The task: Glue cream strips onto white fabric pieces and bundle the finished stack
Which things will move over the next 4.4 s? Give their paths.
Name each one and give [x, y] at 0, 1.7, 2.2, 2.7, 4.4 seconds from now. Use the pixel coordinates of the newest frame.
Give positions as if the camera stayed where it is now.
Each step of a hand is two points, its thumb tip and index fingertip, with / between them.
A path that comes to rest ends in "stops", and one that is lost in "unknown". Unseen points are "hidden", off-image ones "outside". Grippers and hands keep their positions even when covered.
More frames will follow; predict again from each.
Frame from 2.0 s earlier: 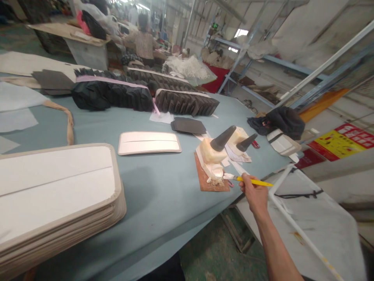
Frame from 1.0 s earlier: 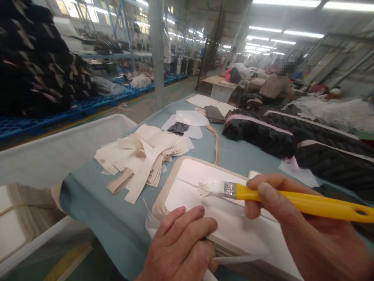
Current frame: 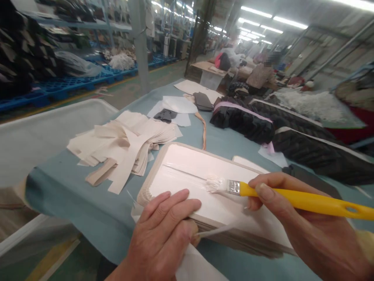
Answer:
yellow-handled glue brush: [286, 198] hidden hidden [238, 179] [206, 162]
bunch of cream strips: [196, 261] [97, 245] [41, 272] outside [56, 206]
cream fabric strip: hidden [171, 206] [184, 197] [196, 189] [188, 173]
left hand: [184, 233]/[196, 236] [137, 233]/[152, 218] unknown

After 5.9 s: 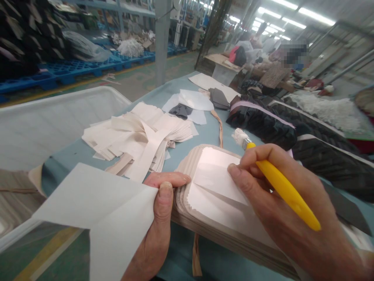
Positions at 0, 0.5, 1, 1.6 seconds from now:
yellow-handled glue brush: [275, 178] [266, 174] [264, 173] [260, 173]
bunch of cream strips: [105, 217] [103, 211] [103, 209] [99, 207]
left hand: [167, 186]/[183, 181] [166, 186]/[182, 180] [167, 183]/[182, 180] [177, 176]/[192, 175]
right hand: [233, 165]/[243, 171] [235, 168]/[239, 171] [232, 167]/[236, 172] [231, 169]/[233, 171]

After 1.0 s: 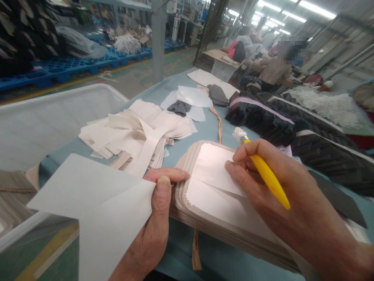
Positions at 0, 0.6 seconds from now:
left hand: [165, 180]/[181, 177] [174, 172]/[191, 171]

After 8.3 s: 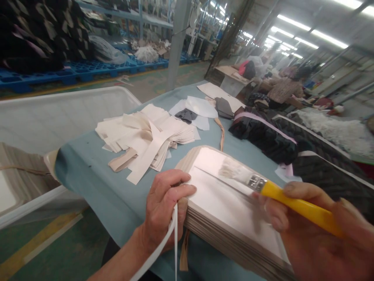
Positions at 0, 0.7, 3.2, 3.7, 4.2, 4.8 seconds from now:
yellow-handled glue brush: [286, 199] [265, 192] hidden hidden outside outside
bunch of cream strips: [167, 242] [171, 237] [153, 232] [93, 212] [182, 236] outside
left hand: [185, 199]/[195, 190] [183, 199]/[195, 190] [183, 195]/[190, 186] [153, 210]/[175, 219] outside outside
right hand: [327, 198]/[283, 201] [264, 170]/[240, 182] unknown

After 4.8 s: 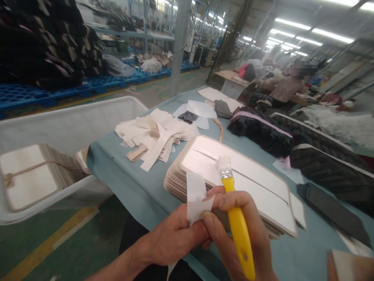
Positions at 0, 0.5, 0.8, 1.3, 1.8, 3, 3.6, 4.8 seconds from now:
yellow-handled glue brush: [236, 215] [260, 217] [260, 222] [253, 156] [234, 146] [223, 145] [221, 143] [255, 154]
bunch of cream strips: [197, 201] [197, 205] [175, 188] [145, 164] [162, 180] [175, 182] [178, 184] [193, 194]
cream fabric strip: hidden [221, 196] [213, 198] [222, 164] [212, 155] [207, 157] [209, 159] [224, 165]
left hand: [222, 224]/[234, 225] [208, 213]/[214, 244] unknown
right hand: [209, 208]/[220, 212] [227, 201]/[241, 210] [232, 203]/[250, 218] [230, 152]/[242, 159] [215, 146]/[222, 152] [208, 148]/[214, 150] [207, 148]/[212, 149] [231, 156]/[243, 161]

